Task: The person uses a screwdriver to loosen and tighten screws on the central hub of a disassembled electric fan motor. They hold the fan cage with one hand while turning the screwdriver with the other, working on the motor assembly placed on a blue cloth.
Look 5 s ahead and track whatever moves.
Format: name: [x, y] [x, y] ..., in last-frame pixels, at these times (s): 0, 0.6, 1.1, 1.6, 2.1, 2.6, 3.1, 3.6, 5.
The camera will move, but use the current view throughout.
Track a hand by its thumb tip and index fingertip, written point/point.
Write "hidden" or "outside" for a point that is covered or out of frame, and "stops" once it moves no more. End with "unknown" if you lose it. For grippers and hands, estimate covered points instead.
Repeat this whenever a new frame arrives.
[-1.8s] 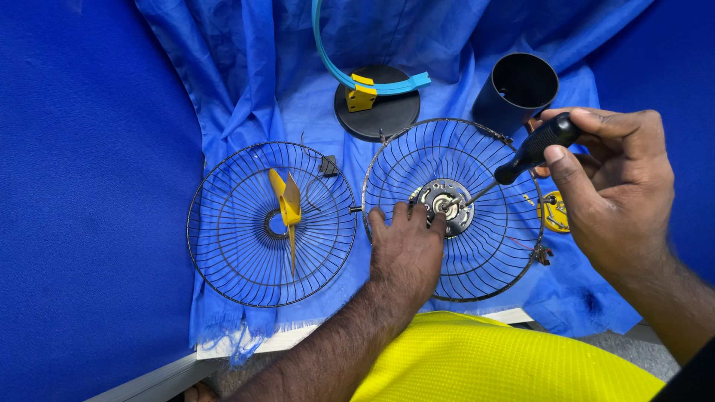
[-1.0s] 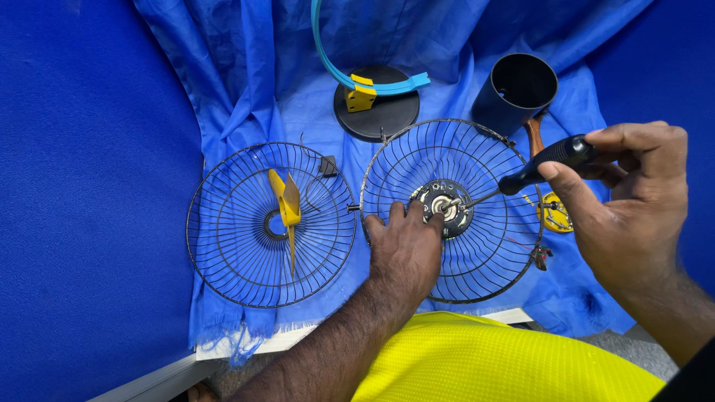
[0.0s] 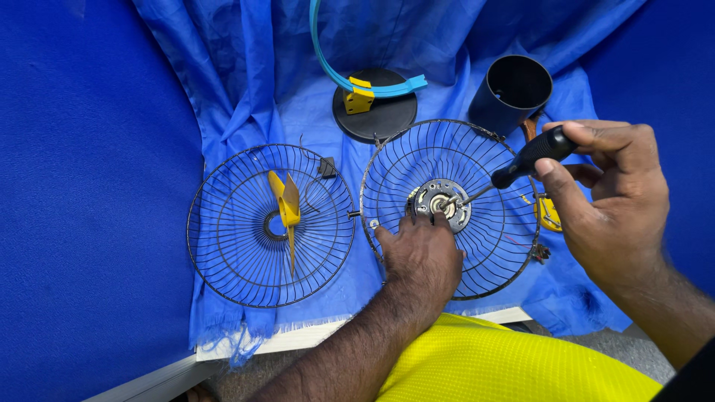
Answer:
left hand: [460, 255]/[431, 222] [475, 256]/[436, 225] [430, 218]/[401, 177] [370, 215]/[366, 200] [366, 198]/[364, 183] [364, 196]/[363, 182] stops
right hand: [545, 166]/[576, 135] [545, 161]/[569, 132] [551, 159]/[586, 121] [555, 159]/[594, 123] [563, 165]/[594, 127] [568, 162]/[596, 133] [561, 164]/[588, 138] [565, 155]/[592, 137] [569, 160]/[587, 135]

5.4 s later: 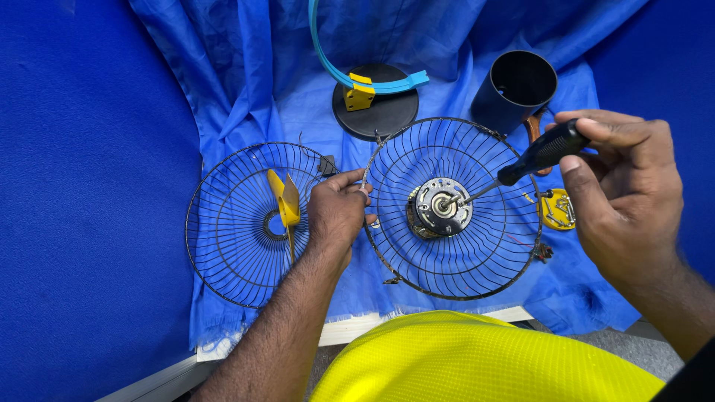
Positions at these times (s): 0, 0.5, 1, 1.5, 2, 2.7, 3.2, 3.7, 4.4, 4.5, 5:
left hand: [361, 195]/[362, 174] [360, 194]/[361, 174] [361, 195]/[362, 175] [360, 195]/[362, 174] [362, 194]/[362, 174] [362, 192]/[363, 173] [362, 191]/[364, 172] [363, 192]/[365, 172] [363, 187]/[368, 169] [364, 185]/[368, 167] [387, 198]/[357, 189]
right hand: [566, 164]/[583, 137] [556, 158]/[581, 133] [568, 161]/[587, 134] [558, 157]/[582, 140] [560, 148]/[584, 137] [557, 161]/[589, 143] [573, 158]/[598, 143] [569, 163]/[588, 136] [567, 178]/[596, 146] [567, 173]/[596, 143] [558, 176]/[589, 143]

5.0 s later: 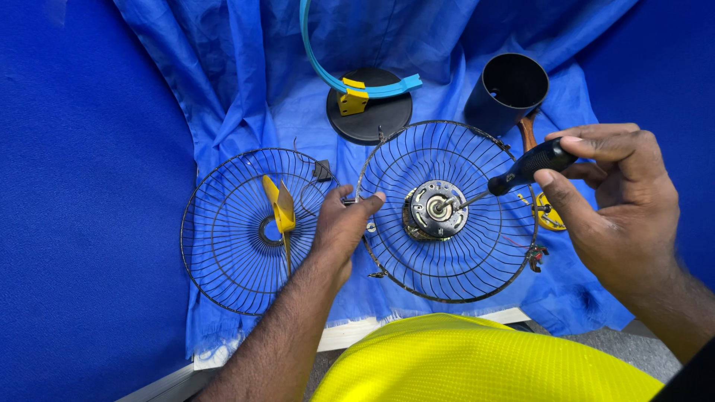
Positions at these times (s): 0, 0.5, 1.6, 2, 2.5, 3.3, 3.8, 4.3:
left hand: [379, 201]/[349, 193] [379, 204]/[387, 208] stops
right hand: [543, 178]/[572, 145] [542, 181]/[571, 144] [559, 184]/[593, 147] [554, 185]/[583, 155] [553, 170]/[587, 148] [540, 200]/[555, 164] [518, 215]/[532, 158] [535, 196]/[546, 164]

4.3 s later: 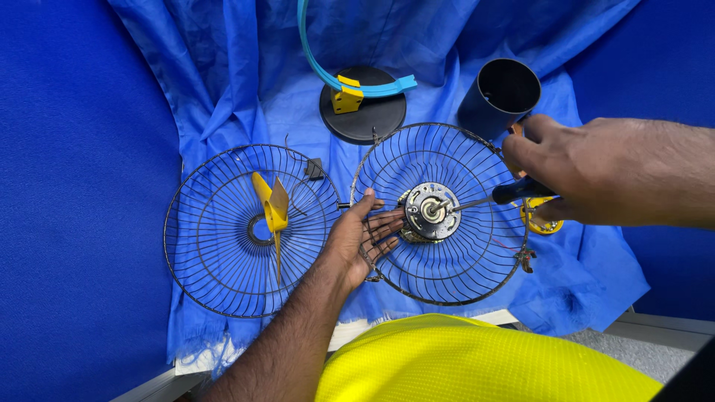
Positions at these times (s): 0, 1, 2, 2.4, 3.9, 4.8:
black-handled screwdriver: [514, 191] [508, 185] [505, 190] [496, 183] [509, 183] [510, 187]
right hand: [530, 197]/[540, 167] [519, 207]/[519, 159] [518, 197]/[533, 156] [511, 187]/[536, 158] [528, 198]/[528, 155] [532, 208]/[511, 160]

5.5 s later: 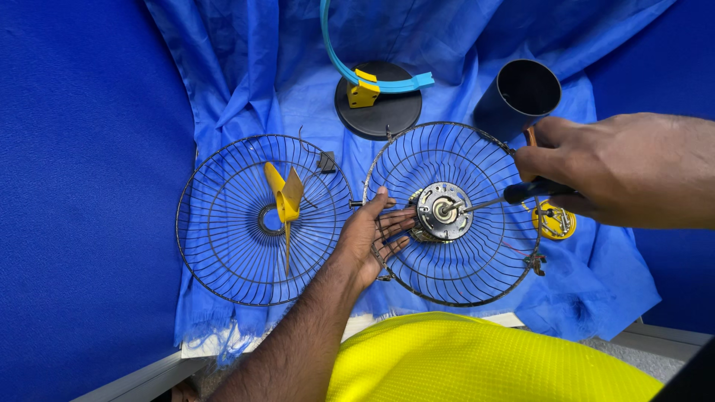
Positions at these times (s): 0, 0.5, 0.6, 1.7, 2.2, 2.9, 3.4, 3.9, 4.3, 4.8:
black-handled screwdriver: [524, 191] [525, 189] [523, 193] [519, 202] [522, 199] [521, 199] [521, 199] [525, 194] [522, 194] [535, 207]
left hand: [380, 190]/[397, 203] [381, 190]/[398, 203] [381, 190]/[398, 203] [379, 190]/[395, 205] [379, 189]/[395, 203] [379, 190]/[395, 204] [380, 191]/[396, 204] [379, 190]/[395, 204] [381, 190]/[396, 203] [395, 185]/[406, 200]
right hand: [546, 209]/[529, 177] [561, 209]/[535, 169] [546, 212]/[542, 178] [548, 220]/[545, 189] [558, 219]/[542, 186] [536, 205]/[556, 189] [539, 218]/[537, 191] [560, 212]/[534, 177] [541, 194]/[554, 185] [565, 228]/[556, 203]

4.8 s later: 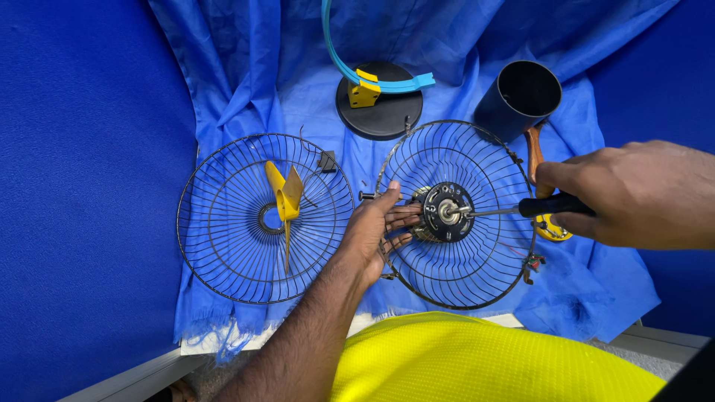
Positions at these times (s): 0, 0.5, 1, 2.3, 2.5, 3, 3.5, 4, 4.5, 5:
black-handled screwdriver: [534, 207] [530, 227] [537, 225] [533, 224] [533, 223] [532, 220] [532, 219] [529, 218] stops
wire fan cage with motor: [450, 213] [450, 198] [456, 188] [456, 192] [455, 194] [455, 191] [452, 192] stops
left hand: [393, 184]/[405, 199] [412, 159]/[411, 178] [429, 148]/[422, 169] [432, 147]/[418, 166] [431, 148]/[419, 168] [430, 146]/[416, 163] [428, 148]/[417, 165] [422, 146]/[411, 162] stops
right hand: [564, 228]/[556, 202] [542, 236]/[551, 236] [560, 248]/[563, 229] [555, 249]/[553, 227] [555, 242]/[553, 231] [551, 239]/[551, 219] [544, 235]/[545, 216] [550, 229]/[546, 222] [539, 235]/[538, 215] [546, 230]/[544, 221]

